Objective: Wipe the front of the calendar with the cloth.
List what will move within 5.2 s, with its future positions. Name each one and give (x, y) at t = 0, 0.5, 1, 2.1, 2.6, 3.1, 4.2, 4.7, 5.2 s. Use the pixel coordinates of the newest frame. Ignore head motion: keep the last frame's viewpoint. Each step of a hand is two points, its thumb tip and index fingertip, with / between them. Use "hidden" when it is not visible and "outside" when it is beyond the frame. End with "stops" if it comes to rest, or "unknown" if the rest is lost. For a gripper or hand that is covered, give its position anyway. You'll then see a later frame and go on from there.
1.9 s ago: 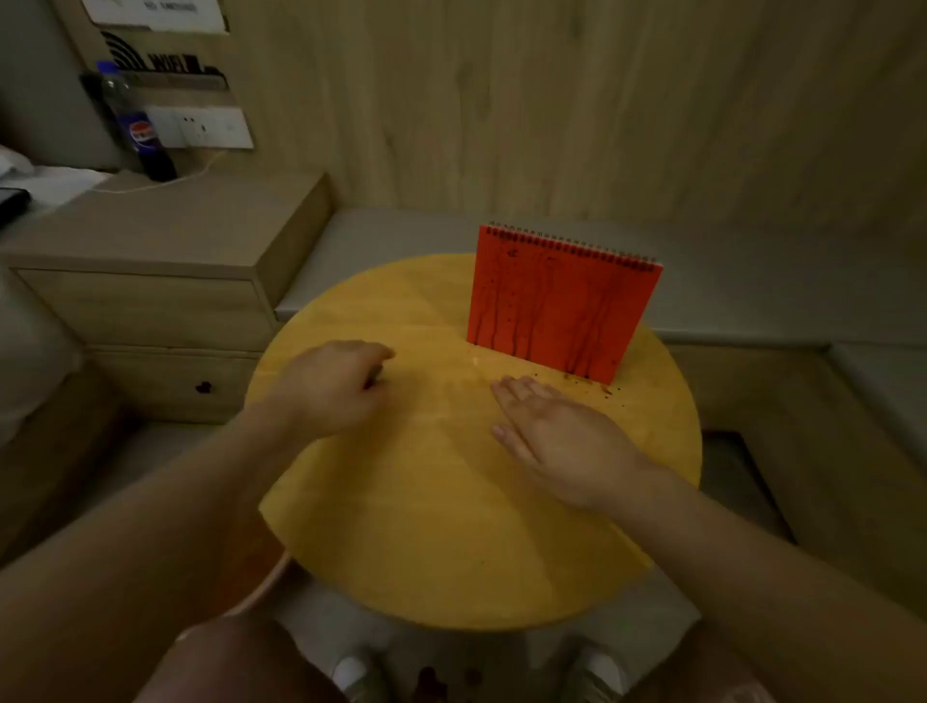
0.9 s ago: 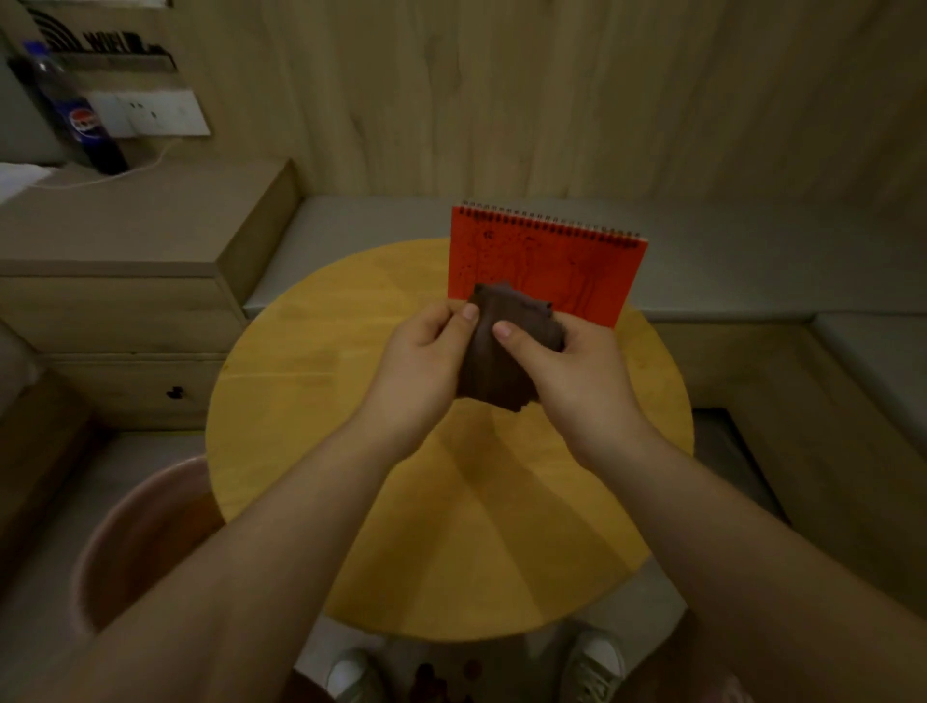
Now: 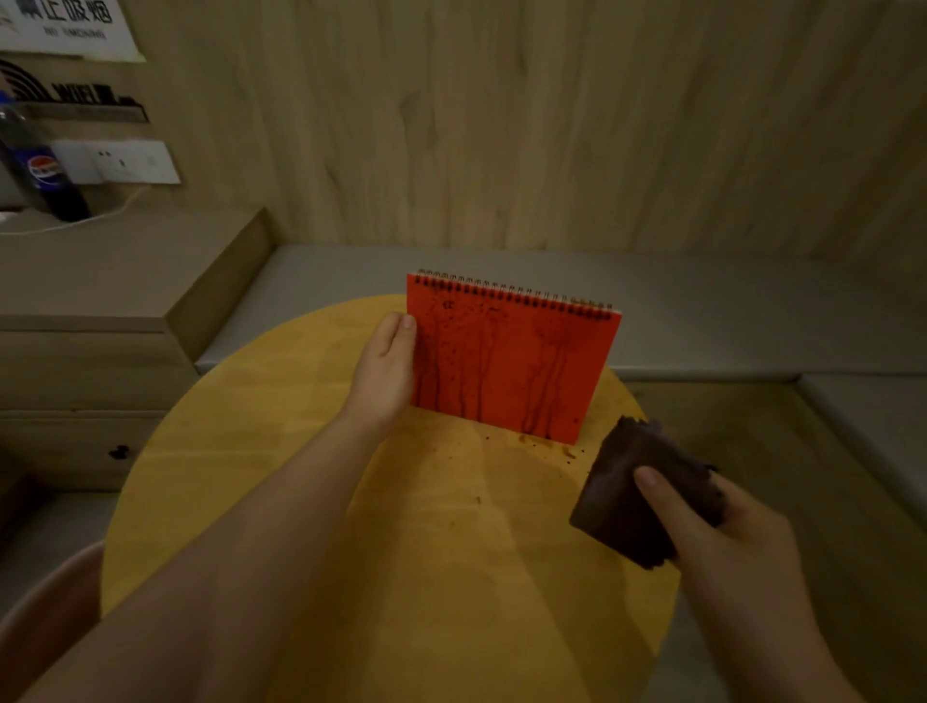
dark gray cloth: (642, 493) (667, 495) (827, 571) hidden hidden hidden hidden outside hidden
red spiral-bound desk calendar: (507, 357) (500, 353) (427, 379) hidden hidden hidden hidden hidden hidden
left hand: (408, 317)/(425, 343) (396, 312)/(417, 339) (175, 289)/(231, 287) unknown
right hand: (643, 474)/(652, 450) (674, 488)/(667, 454) (805, 506)/(829, 480) unknown

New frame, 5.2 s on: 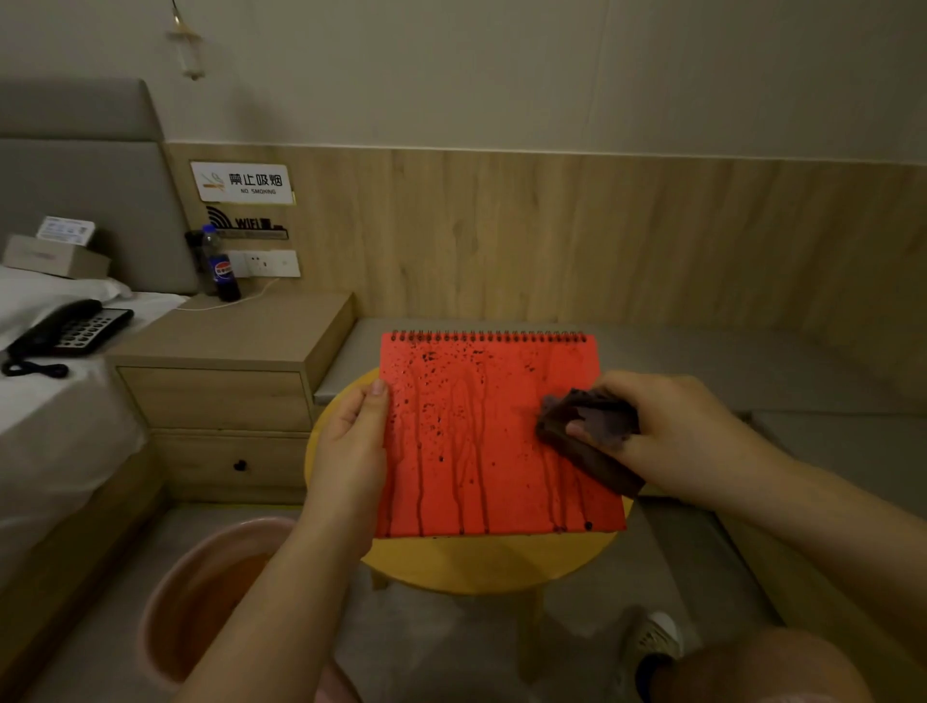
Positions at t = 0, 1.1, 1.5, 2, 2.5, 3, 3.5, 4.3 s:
dark gray cloth: (589, 436) (586, 375) (570, 374) (561, 454) (580, 428) (588, 421) (549, 424) (464, 427)
red spiral-bound desk calendar: (497, 433) (501, 448) (495, 446) (503, 448) (500, 453) (500, 464) (501, 465) (513, 470)
left hand: (380, 378)/(411, 382) (384, 390)/(416, 388) (378, 389)/(413, 391) (384, 391)/(419, 392) (383, 403)/(411, 405) (389, 411)/(413, 414) (391, 417)/(419, 432) (401, 422)/(434, 435)
right hand: (567, 425)/(594, 422) (574, 365)/(600, 365) (549, 364)/(566, 364) (564, 460)/(544, 440) (569, 386)/(567, 407) (614, 359)/(583, 399) (566, 362)/(540, 379) (472, 371)/(455, 403)

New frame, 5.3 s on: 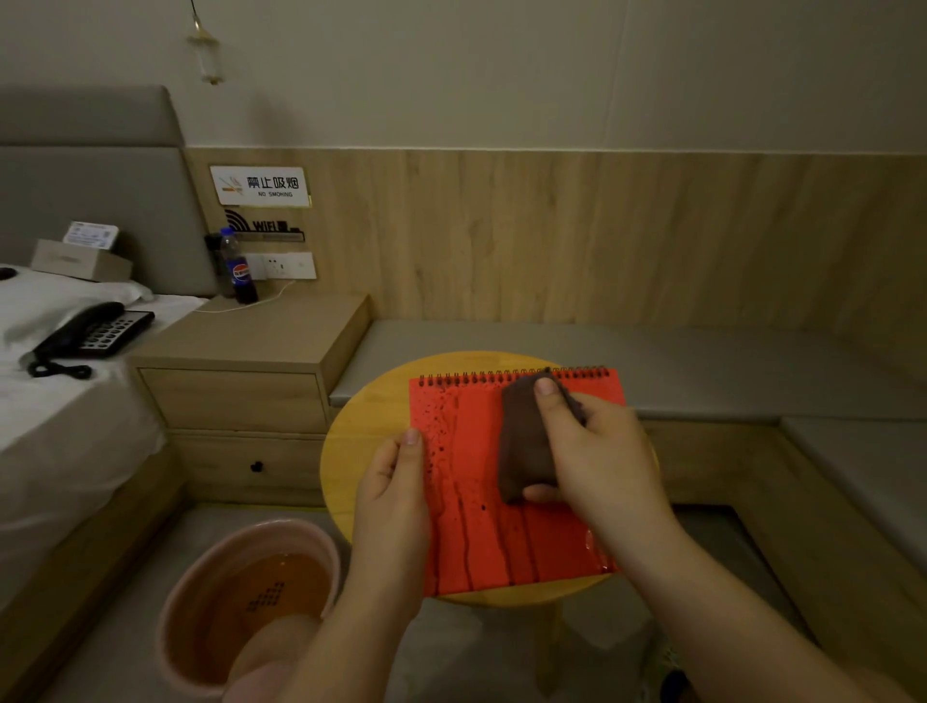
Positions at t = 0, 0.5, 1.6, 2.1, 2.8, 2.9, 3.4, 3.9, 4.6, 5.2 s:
dark gray cloth: (532, 436) (549, 443) (511, 496) (443, 516) (614, 493) (634, 488) (623, 492) (505, 480) (487, 447) (656, 399)
red spiral-bound desk calendar: (521, 478) (499, 473) (504, 444) (512, 447) (485, 456) (483, 456) (486, 459) (536, 475) (541, 479) (523, 480)
left hand: (411, 428)/(442, 440) (387, 426)/(421, 429) (389, 402)/(422, 405) (399, 409)/(431, 409) (371, 413)/(403, 412) (368, 412)/(399, 414) (375, 418)/(406, 421) (416, 430)/(443, 427) (420, 436)/(446, 436) (391, 427)/(411, 417)
right hand: (539, 377)/(521, 402) (560, 384)/(538, 403) (516, 436)/(498, 457) (441, 462)/(431, 492) (632, 438)/(607, 452) (651, 434)/(625, 447) (628, 437)/(605, 451) (508, 423)/(492, 448) (500, 388)/(484, 413) (654, 370)/(645, 374)

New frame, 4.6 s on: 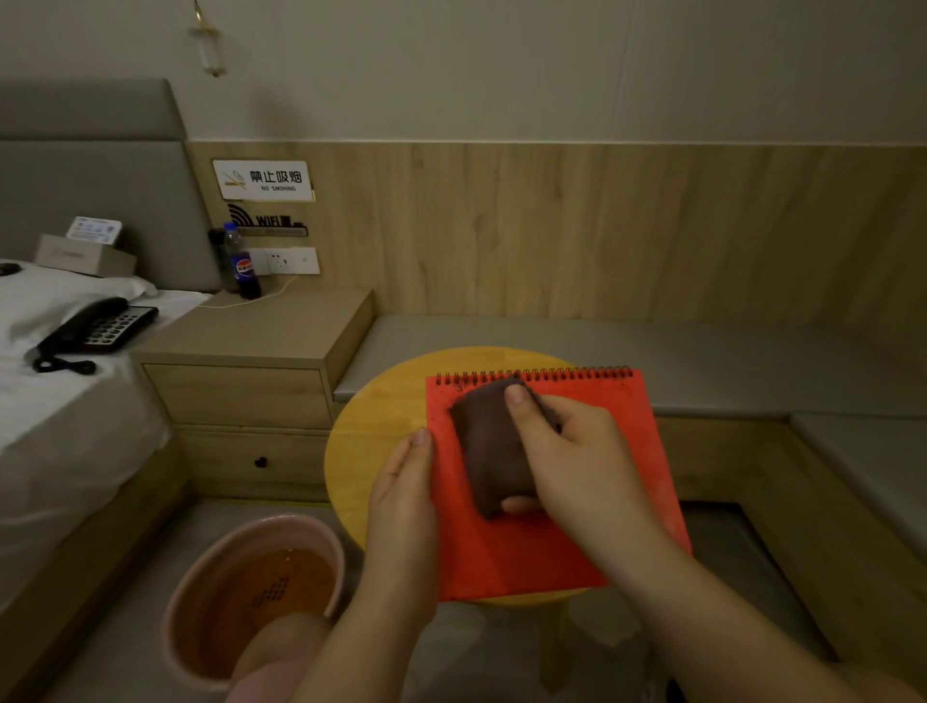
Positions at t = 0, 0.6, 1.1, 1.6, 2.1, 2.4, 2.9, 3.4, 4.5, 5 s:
dark gray cloth: (495, 445) (671, 397) (605, 422) (611, 416) (635, 398) (627, 395) (629, 374) (615, 389) (479, 415) (549, 390)
red spiral-bound desk calendar: (550, 478) (531, 479) (523, 476) (518, 471) (519, 473) (520, 469) (517, 464) (531, 459) (575, 470) (535, 469)
left hand: (426, 434)/(453, 434) (397, 425)/(416, 414) (391, 420)/(407, 416) (389, 420)/(412, 417) (386, 425)/(408, 418) (385, 421)/(414, 417) (385, 417)/(418, 415) (394, 412)/(429, 416) (444, 420)/(484, 420) (412, 413)/(438, 406)
right hand: (508, 385)/(492, 411) (668, 366)/(660, 371) (591, 441)/(594, 389) (602, 420)/(616, 369) (640, 348)/(636, 327) (609, 354)/(626, 332) (635, 310)/(633, 324) (632, 342)/(629, 349) (490, 371)/(495, 369) (562, 345)/(563, 347)

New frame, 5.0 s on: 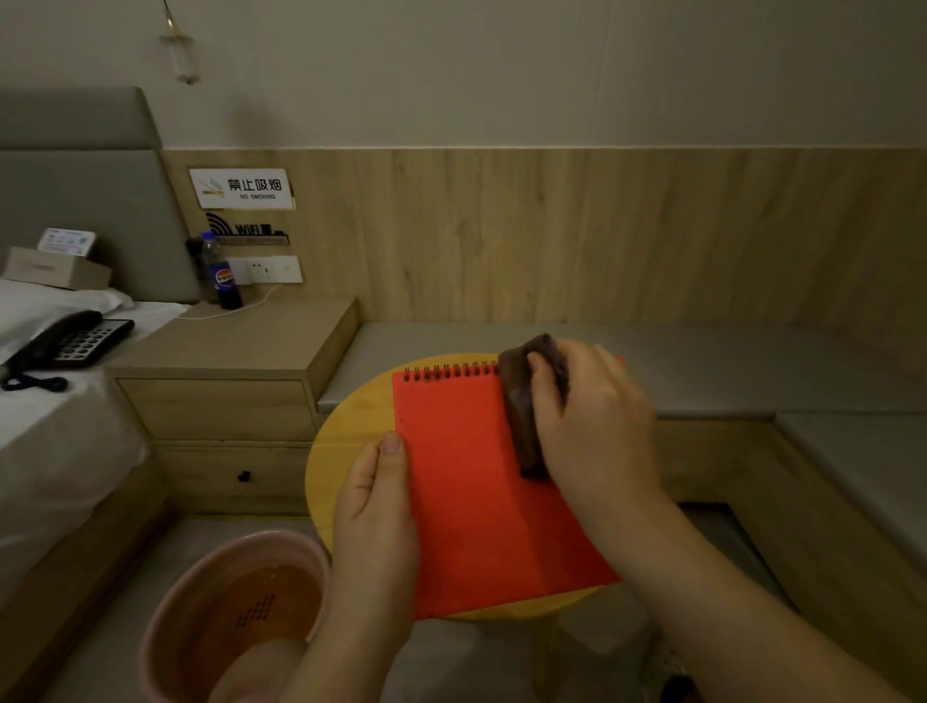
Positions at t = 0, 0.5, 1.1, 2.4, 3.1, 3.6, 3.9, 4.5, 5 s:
dark gray cloth: (527, 401) (620, 393) (533, 416) (437, 466) (488, 605) (485, 462) (493, 391) (511, 535) (557, 517)
red spiral-bound desk calendar: (514, 484) (512, 477) (515, 476) (530, 479) (526, 465) (537, 479) (552, 490) (535, 482) (534, 486)
left hand: (386, 429)/(413, 421) (365, 432)/(391, 416) (386, 432)/(420, 422) (394, 440)/(423, 424) (404, 427)/(434, 438) (415, 431)/(443, 437) (419, 429)/(451, 444) (406, 428)/(437, 441) (406, 431)/(436, 438)
right hand: (540, 355)/(541, 357) (637, 353)/(636, 361) (545, 369)/(545, 377) (424, 425)/(431, 416) (461, 554)/(462, 540) (468, 425)/(474, 410) (478, 353)/(483, 336) (491, 497)/(488, 478) (537, 469)/(538, 455)

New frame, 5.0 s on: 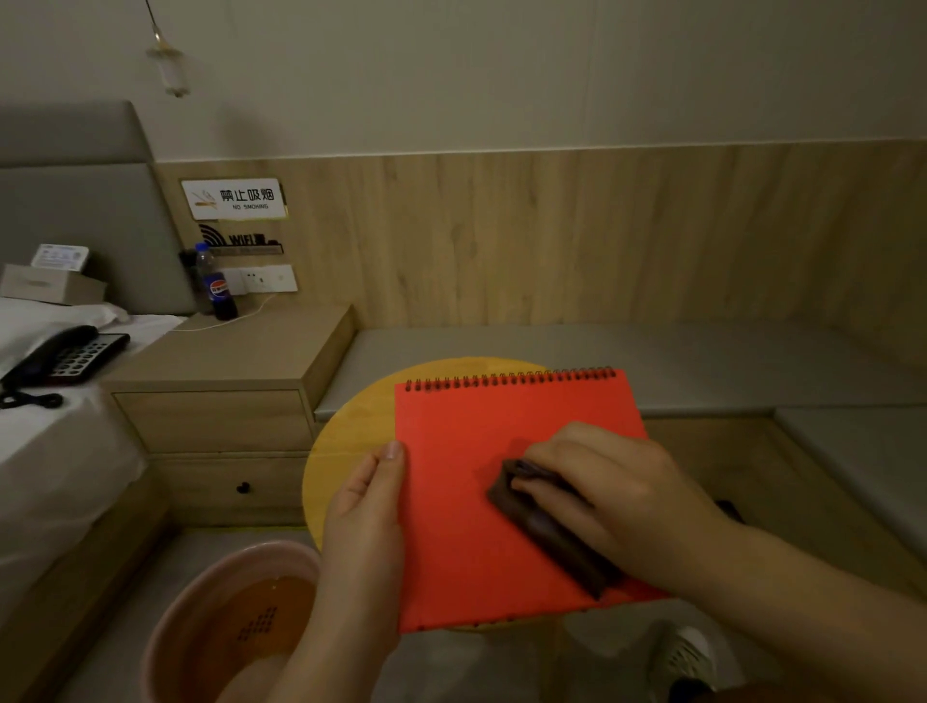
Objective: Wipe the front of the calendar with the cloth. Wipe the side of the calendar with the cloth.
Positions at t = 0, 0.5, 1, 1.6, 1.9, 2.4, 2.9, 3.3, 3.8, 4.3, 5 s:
dark gray cloth: (550, 525) (574, 388) (587, 460) (632, 554) (636, 534) (661, 455) (660, 419) (675, 440) (619, 445) (514, 478) (578, 450)
red spiral-bound desk calendar: (527, 493) (518, 494) (499, 490) (478, 477) (487, 477) (523, 457) (513, 448) (509, 423) (526, 422) (553, 418) (525, 426)
left hand: (397, 441)/(427, 447) (382, 437)/(407, 444) (364, 444)/(395, 449) (354, 438)/(385, 445) (362, 430)/(397, 444) (375, 423)/(427, 420) (342, 387)/(398, 411) (330, 362)/(394, 387) (362, 360)/(420, 380) (390, 353)/(442, 378) (354, 359)/(409, 381)
right hand: (528, 477)/(530, 462) (562, 350)/(568, 337) (567, 427)/(565, 406) (606, 506)/(605, 491) (600, 472)/(605, 480) (623, 416)/(624, 440) (665, 338)/(650, 349) (712, 398)/(712, 397) (640, 402)/(645, 402) (528, 441)/(542, 446) (595, 413)/(605, 422)

